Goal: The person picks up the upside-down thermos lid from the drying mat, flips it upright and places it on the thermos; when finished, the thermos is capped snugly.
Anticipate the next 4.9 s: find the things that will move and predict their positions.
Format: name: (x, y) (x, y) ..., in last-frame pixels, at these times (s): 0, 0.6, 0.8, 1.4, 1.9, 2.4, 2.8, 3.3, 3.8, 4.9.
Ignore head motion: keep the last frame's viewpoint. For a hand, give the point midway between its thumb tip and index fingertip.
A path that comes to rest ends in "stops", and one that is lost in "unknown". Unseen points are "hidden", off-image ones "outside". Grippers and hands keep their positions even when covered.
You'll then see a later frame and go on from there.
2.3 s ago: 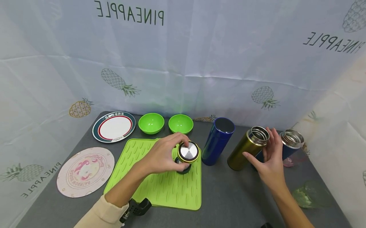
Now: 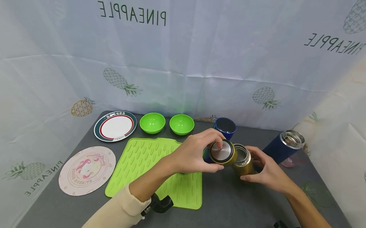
gold thermos lid with silver top: (223, 153) (234, 154) (236, 153) (236, 154) (235, 156) (233, 156) (232, 156) (231, 158) stops
gold thermos: (244, 163) (246, 168) (246, 168) (246, 170) (247, 170) (245, 170) (244, 169) (244, 171) stops
left hand: (222, 160) (233, 162) (236, 162) (235, 162) (238, 164) (242, 163) (237, 161) (236, 163) stops

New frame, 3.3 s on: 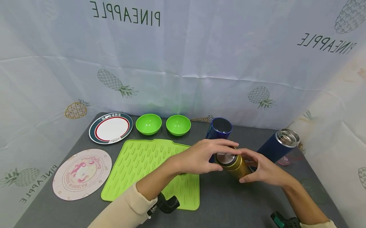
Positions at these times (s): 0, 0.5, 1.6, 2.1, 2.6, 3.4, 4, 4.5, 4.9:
left hand: (233, 163) (234, 163) (234, 165) (233, 165) (233, 164) (232, 166) (233, 167) (233, 172) (236, 168)

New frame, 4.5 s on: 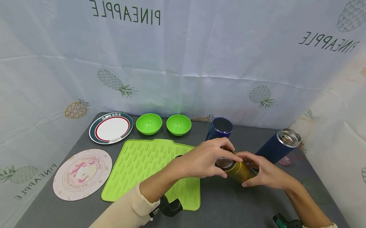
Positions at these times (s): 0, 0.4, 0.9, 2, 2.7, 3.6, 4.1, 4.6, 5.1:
gold thermos lid with silver top: (226, 162) (226, 161) (225, 163) (252, 139) (253, 130) stops
gold thermos: (241, 173) (241, 172) (241, 173) (247, 157) (240, 149) stops
left hand: (235, 172) (237, 168) (233, 175) (206, 153) (174, 155) (177, 166) (182, 167) stops
right hand: (239, 171) (239, 170) (238, 171) (250, 154) (245, 145) (244, 144) (244, 145) (244, 146) (247, 147)

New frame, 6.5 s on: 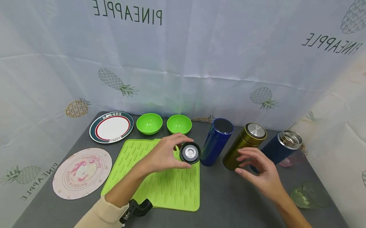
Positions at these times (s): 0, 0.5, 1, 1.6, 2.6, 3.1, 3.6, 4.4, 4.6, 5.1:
navy thermos lid with black top: (190, 153) (199, 156) (200, 158) (204, 155) (205, 156) (206, 158) (207, 156) (206, 158) (206, 158) (200, 156)
left hand: (193, 157) (201, 160) (202, 162) (201, 157) (199, 158) (200, 156) (204, 160) (206, 164) (207, 165) (201, 163)
right hand: (240, 163) (213, 162) (209, 164) (212, 161) (218, 161) (214, 161) (214, 162) (215, 165) (214, 166) (238, 162)

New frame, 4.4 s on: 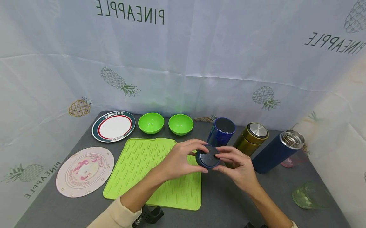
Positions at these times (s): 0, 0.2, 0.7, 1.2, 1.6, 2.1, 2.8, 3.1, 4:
navy thermos lid with black top: (208, 157) (207, 157) (202, 155) (200, 155) (200, 155) (200, 157) (202, 152) (213, 152) (252, 160)
matte navy thermos: (277, 152) (277, 152) (277, 152) (277, 152) (277, 152) (275, 152) (280, 155) (274, 163) (260, 176)
left hand: (208, 164) (208, 165) (203, 162) (201, 162) (200, 162) (200, 164) (203, 160) (214, 160) (253, 169)
right hand: (216, 165) (216, 165) (240, 162) (301, 146) (294, 150) (280, 153) (285, 155) (279, 162) (263, 174)

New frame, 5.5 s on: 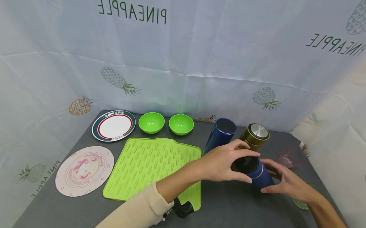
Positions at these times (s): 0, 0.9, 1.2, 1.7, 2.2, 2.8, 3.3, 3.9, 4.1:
left hand: (256, 170) (256, 173) (258, 174) (255, 174) (255, 171) (255, 168) (254, 169) (252, 175) (250, 177)

